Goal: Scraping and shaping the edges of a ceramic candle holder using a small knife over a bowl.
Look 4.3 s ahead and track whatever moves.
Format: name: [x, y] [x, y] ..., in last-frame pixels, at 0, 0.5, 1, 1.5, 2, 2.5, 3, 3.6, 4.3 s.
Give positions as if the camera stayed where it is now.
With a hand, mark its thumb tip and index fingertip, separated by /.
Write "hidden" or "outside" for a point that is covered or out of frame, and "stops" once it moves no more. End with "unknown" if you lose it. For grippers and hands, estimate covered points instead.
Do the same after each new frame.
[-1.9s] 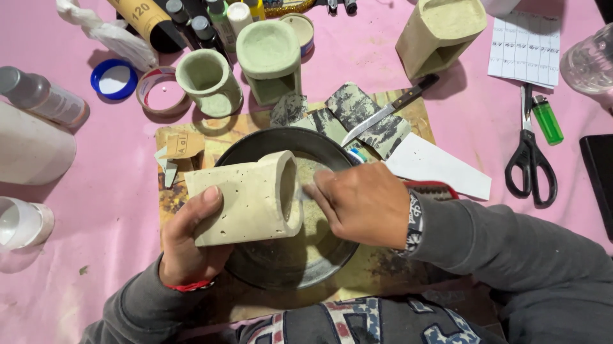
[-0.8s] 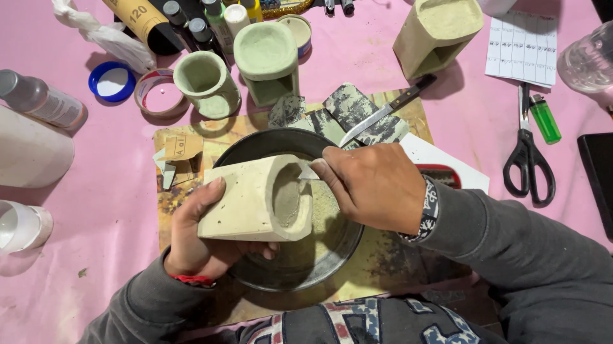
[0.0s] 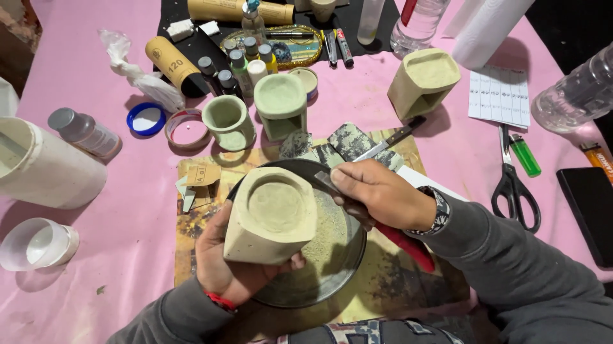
beige ceramic candle holder: [271, 218] [271, 218] [290, 230] [280, 237] [281, 246] [277, 247] stops
red-handled blade tool: [385, 227] [377, 240] [360, 212] [385, 255] [327, 204] [395, 261] [391, 262] [393, 271] [385, 263]
left hand: [222, 202]/[280, 194] [212, 214]/[274, 197] [246, 239]/[285, 212] [297, 281]/[282, 204] [289, 286]/[286, 209] [281, 277]/[283, 212] [276, 279]/[280, 212] [275, 272]/[280, 210] [275, 277]/[282, 213]
right hand: [333, 178]/[341, 203] [323, 240]/[303, 187] [324, 246]/[307, 194] [323, 242]/[309, 200] [325, 198]/[344, 216] [319, 217]/[340, 238] [319, 213]/[338, 233] [319, 216]/[339, 238] [317, 210]/[336, 231]

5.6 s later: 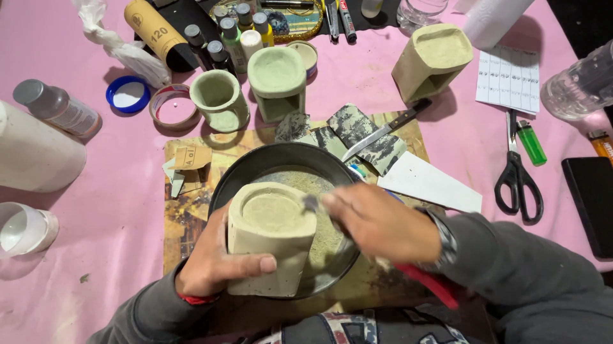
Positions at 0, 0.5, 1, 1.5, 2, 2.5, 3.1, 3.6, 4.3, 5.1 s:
red-handled blade tool: [391, 260] [385, 248] [388, 263] [390, 259] [385, 257] [381, 248] [395, 269] [383, 251] [396, 267] [386, 253]
right hand: [324, 200]/[343, 226] [318, 192]/[335, 213] [315, 204]/[336, 226] [317, 200]/[338, 225] [315, 195]/[331, 215] [316, 191]/[330, 212] [320, 207]/[339, 229] [317, 193]/[334, 214] [320, 212]/[341, 234] [316, 199]/[335, 216]

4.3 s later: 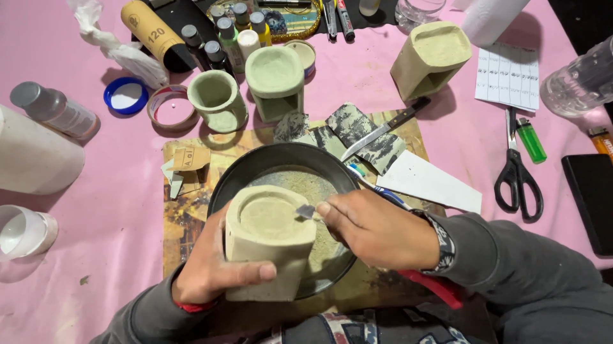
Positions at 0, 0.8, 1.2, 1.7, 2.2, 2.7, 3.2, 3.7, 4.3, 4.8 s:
beige ceramic candle holder: [270, 240] [272, 246] [268, 239] [269, 243] [267, 239] [272, 241] [269, 227] [271, 238] [265, 255] [268, 250]
red-handled blade tool: [395, 268] [385, 253] [397, 267] [388, 253] [392, 264] [337, 192] [326, 212] [318, 221] [329, 205] [379, 252]
left hand: [269, 274]/[278, 202] [272, 278]/[282, 208] [270, 272]/[280, 206] [269, 271]/[279, 204] [268, 269]/[279, 203] [278, 286]/[274, 212] [274, 280]/[271, 197] [270, 284]/[278, 201] [242, 272]/[277, 209] [246, 265]/[278, 209]
right hand: [319, 212]/[341, 234] [315, 200]/[334, 217] [321, 217]/[344, 237] [317, 201]/[337, 220] [316, 209]/[335, 227] [317, 200]/[345, 199] [333, 209]/[347, 215] [319, 222]/[334, 220] [325, 194]/[344, 211] [327, 202]/[339, 226]

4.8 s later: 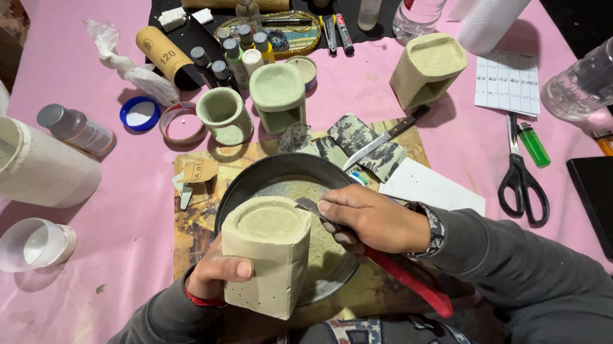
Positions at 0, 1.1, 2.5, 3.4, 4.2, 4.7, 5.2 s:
beige ceramic candle holder: [265, 254] [286, 248] [283, 248] [279, 248] [277, 245] [274, 248] [269, 250]
red-handled blade tool: [374, 254] [369, 273] [372, 273] [384, 275] [385, 267] [383, 241] [377, 246]
left hand: [243, 268]/[276, 214] [292, 288]/[297, 224] [285, 276]/[295, 218] [276, 282]/[287, 217] [271, 270]/[285, 215] [277, 302]/[278, 213] [228, 248]/[273, 214]
right hand: [322, 206]/[334, 229] [326, 211]/[331, 237] [320, 207]/[334, 223] [323, 204]/[333, 221] [319, 201]/[329, 214] [324, 183]/[336, 203] [323, 248]/[303, 203]

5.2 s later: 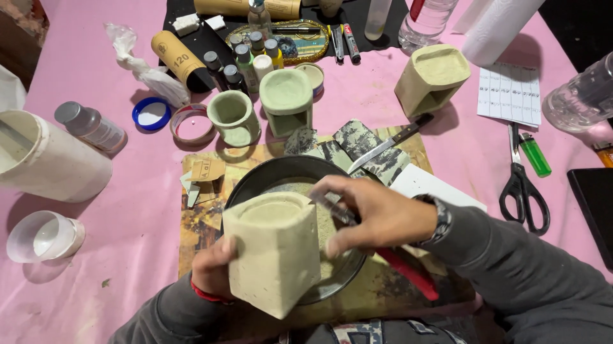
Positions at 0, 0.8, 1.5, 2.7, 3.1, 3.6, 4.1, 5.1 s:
beige ceramic candle holder: [272, 250] [283, 237] [277, 248] [269, 232] [270, 236] stops
red-handled blade tool: [379, 248] [342, 238] [333, 208] [309, 242] [310, 223] stops
left hand: [233, 246]/[277, 216] [300, 288]/[269, 209] [292, 271]/[265, 202] [275, 275]/[265, 194] [274, 277]/[266, 195] [278, 278]/[270, 196] [278, 279]/[273, 197] [278, 277]/[268, 194]
right hand: [326, 248]/[307, 205] [312, 277]/[288, 192] [333, 211]/[340, 225] [325, 241]/[336, 253] [321, 225]/[332, 235] [320, 224]/[334, 232] [320, 227]/[331, 236] [323, 231]/[332, 241]

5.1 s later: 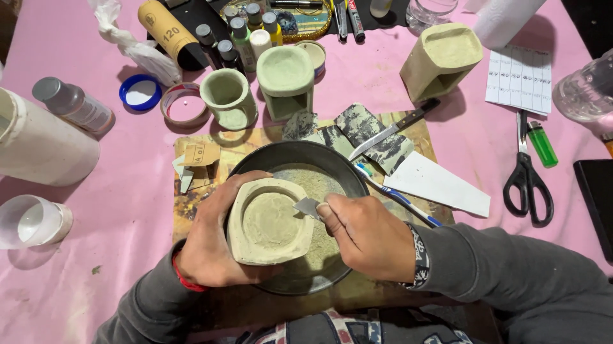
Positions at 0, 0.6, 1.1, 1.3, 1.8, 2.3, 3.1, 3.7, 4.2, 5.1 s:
beige ceramic candle holder: [270, 222] [270, 219] [270, 215] [271, 215] [272, 211] [265, 210] [265, 204] [264, 198] [266, 205] [266, 207]
red-handled blade tool: [310, 208] [311, 205] [306, 219] [307, 210] [304, 214] [302, 206] [298, 214] [300, 200] [303, 201] [382, 228]
left hand: [275, 263]/[265, 176] [276, 263]/[265, 176] [276, 260]/[265, 172] [279, 256]/[265, 169] [291, 232]/[246, 172] [290, 227]/[228, 181] [290, 221]/[224, 179] [290, 219]/[224, 175] [290, 220]/[226, 175] [270, 254]/[257, 163]
right hand: [323, 216]/[333, 226] [321, 210]/[331, 220] [325, 220]/[331, 227] [320, 216]/[333, 224] [316, 214]/[326, 224] [313, 208]/[323, 222] [315, 214]/[321, 225] [312, 210]/[321, 222] [316, 206]/[330, 208] [332, 175]/[333, 195]

